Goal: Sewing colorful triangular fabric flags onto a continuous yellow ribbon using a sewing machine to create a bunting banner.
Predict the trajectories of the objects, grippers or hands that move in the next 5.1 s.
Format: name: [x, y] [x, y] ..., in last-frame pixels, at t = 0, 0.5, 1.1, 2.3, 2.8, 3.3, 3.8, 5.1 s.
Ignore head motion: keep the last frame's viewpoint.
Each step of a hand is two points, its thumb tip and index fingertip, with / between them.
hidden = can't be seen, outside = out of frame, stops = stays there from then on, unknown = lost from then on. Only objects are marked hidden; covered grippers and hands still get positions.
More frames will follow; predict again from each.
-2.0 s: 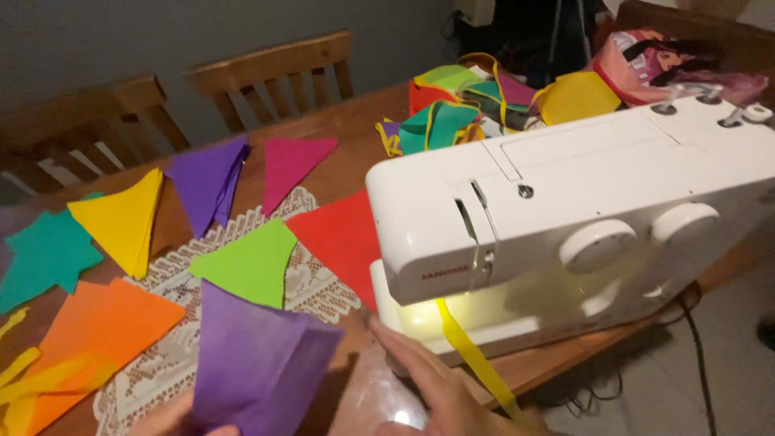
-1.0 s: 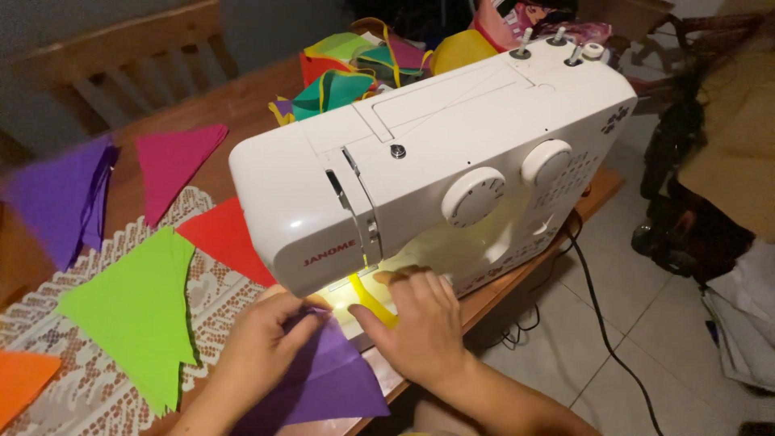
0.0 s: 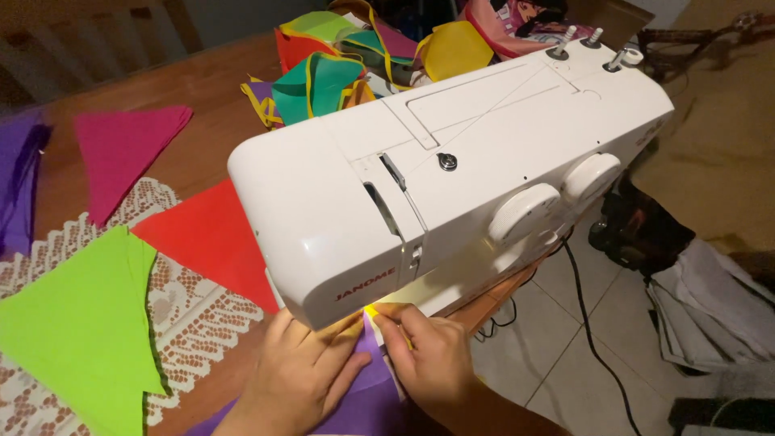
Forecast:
purple triangular fabric flag: [357, 397] [354, 402] [355, 396] [357, 381] [352, 367] [363, 377] [358, 385] [353, 370]
long yellow ribbon: [372, 314] [374, 314] [381, 326] [368, 311] [364, 314] [383, 326] [375, 320] [364, 303]
left hand: [369, 351]/[362, 322] [369, 368]/[362, 320] [370, 370]/[363, 314] [384, 394]/[365, 314] [375, 390]/[350, 311] [359, 358]/[361, 321] [385, 409]/[372, 326] [395, 397]/[373, 318]
right hand: [382, 320]/[378, 313] [383, 320]/[379, 313] [391, 338]/[378, 312] [384, 347]/[373, 311] [374, 352]/[368, 317] [363, 369]/[378, 324] [396, 354]/[383, 327] [384, 347]/[369, 309]

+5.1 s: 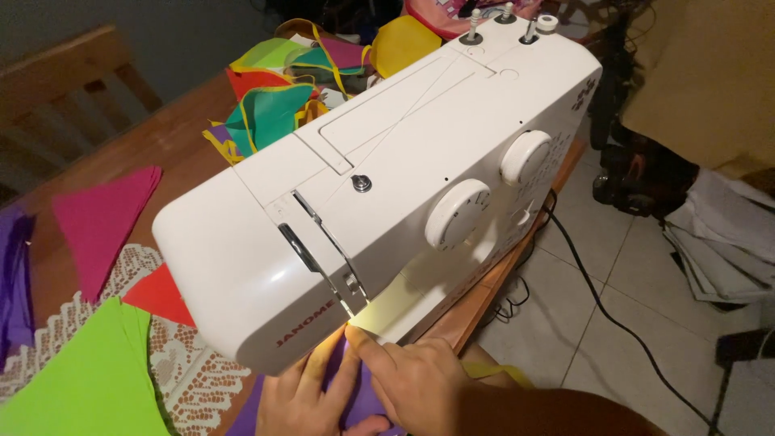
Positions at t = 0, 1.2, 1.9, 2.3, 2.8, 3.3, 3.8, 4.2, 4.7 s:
purple triangular fabric flag: [345, 397] [360, 398] [362, 399] [358, 391] [243, 395] [240, 395] [241, 392] [240, 380] [259, 342]
long yellow ribbon: [351, 325] [349, 332] [351, 329] [353, 328] [362, 339] [349, 334] [349, 330] [348, 329] [375, 315]
left hand: [388, 418]/[354, 341] [368, 396]/[355, 346] [374, 406]/[352, 339] [369, 397]/[345, 338] [359, 386]/[341, 341] [359, 382]/[352, 347] [362, 385]/[349, 345] [360, 375]/[342, 341] [359, 392]/[338, 351]
right hand: [377, 365]/[354, 330] [390, 395]/[357, 328] [386, 400]/[358, 330] [380, 393]/[357, 329] [375, 362]/[377, 349] [380, 377]/[356, 333] [378, 379]/[353, 335] [371, 374]/[352, 329] [387, 348]/[384, 329]

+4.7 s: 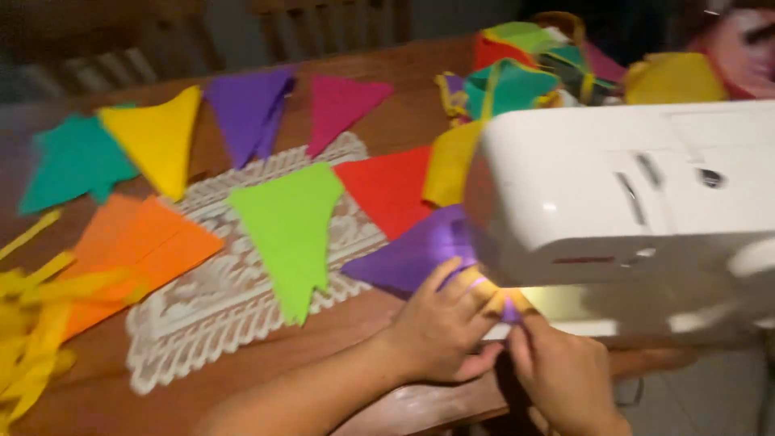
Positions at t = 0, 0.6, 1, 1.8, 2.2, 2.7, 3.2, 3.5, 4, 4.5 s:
purple triangular fabric flag: [424, 257] [427, 262] [433, 263] [426, 269] [420, 262] [416, 246] stops
long yellow ribbon: [518, 300] [516, 333] [511, 336] [512, 306] [503, 298] [489, 295] [490, 303] [512, 310] stops
left hand: [498, 347]/[504, 303] [497, 344]/[511, 306] [507, 348]/[518, 312] [513, 352]/[522, 310] [505, 344]/[516, 298] [502, 340]/[507, 285] [496, 338]/[495, 285] [500, 338]/[499, 287] [503, 347]/[516, 291] [506, 350]/[519, 291]
right hand: [514, 334]/[519, 317] [520, 354]/[515, 315] [517, 360]/[512, 315] [515, 358]/[515, 316] [502, 351]/[507, 304] [493, 339]/[495, 306] [496, 334]/[501, 319] [517, 342]/[526, 304] [522, 357]/[520, 324] [524, 368]/[522, 329]

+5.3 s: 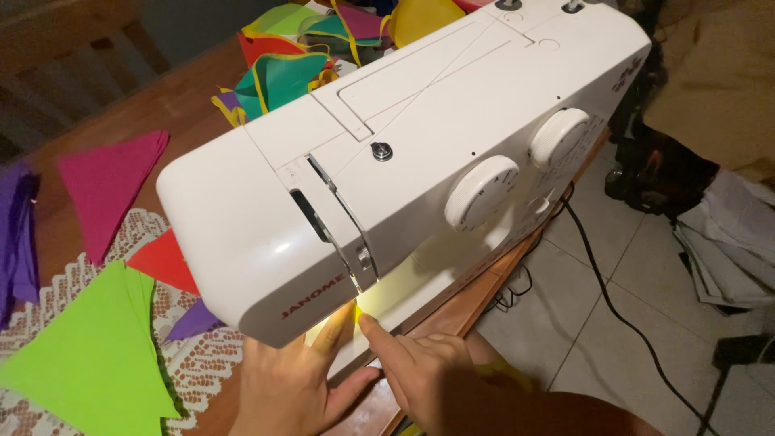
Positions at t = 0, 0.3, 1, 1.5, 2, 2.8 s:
purple triangular fabric flag: [199, 320] [199, 317] [199, 320] [191, 316] [189, 311] [189, 291]
left hand: [374, 364]/[350, 299] [377, 361]/[347, 305] [375, 361]/[350, 298] [373, 359]/[350, 301] [370, 357]/[350, 301] [356, 370]/[335, 327]
right hand: [389, 350]/[367, 319] [391, 372]/[383, 332] [389, 374]/[385, 336] [391, 360]/[375, 328] [384, 346]/[363, 314] [366, 333]/[378, 338]

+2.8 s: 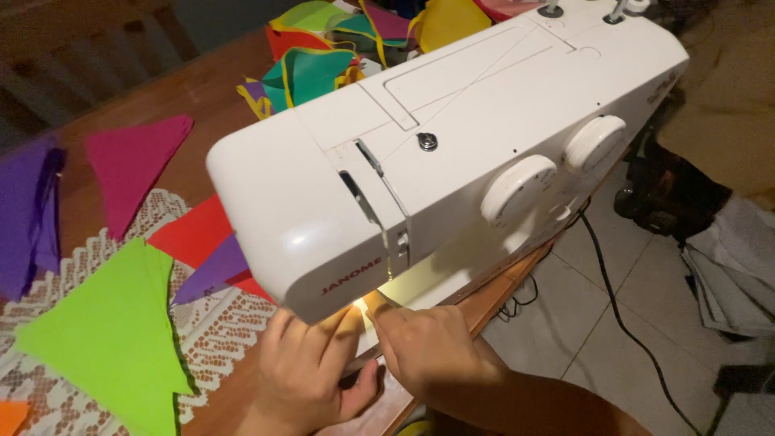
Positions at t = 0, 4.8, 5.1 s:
purple triangular fabric flag: [220, 266] [224, 240] [224, 240]
left hand: [375, 358]/[356, 315] [74, 164]/[72, 147] [92, 188]/[100, 171]

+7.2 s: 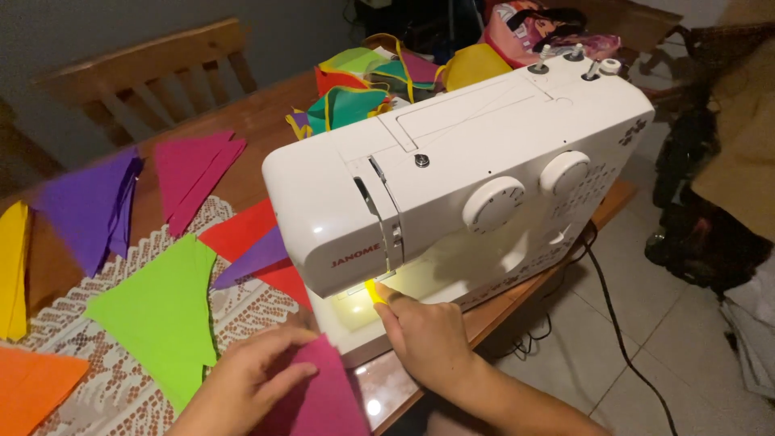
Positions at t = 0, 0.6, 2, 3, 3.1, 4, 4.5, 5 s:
magenta triangular fabric flag: [321, 394] [363, 362] [368, 376] [374, 367] [375, 364] [368, 355] [379, 364] [379, 367]
long yellow ribbon: [374, 292] [376, 295] [380, 304] [377, 299] [378, 300] [377, 296] [395, 313] [382, 299]
left hand: [316, 371]/[326, 345] [360, 321]/[355, 310] [370, 352]/[365, 304] [387, 371]/[370, 308] [387, 378]/[370, 308] [388, 362]/[365, 296] [391, 389]/[373, 318] [370, 342]/[378, 317]
right hand: [378, 311]/[379, 287] [380, 307]/[398, 326] [398, 337]/[390, 304] [402, 349]/[387, 309] [412, 350]/[386, 308] [389, 345]/[379, 296] [410, 334]/[395, 301] [417, 338]/[388, 304]

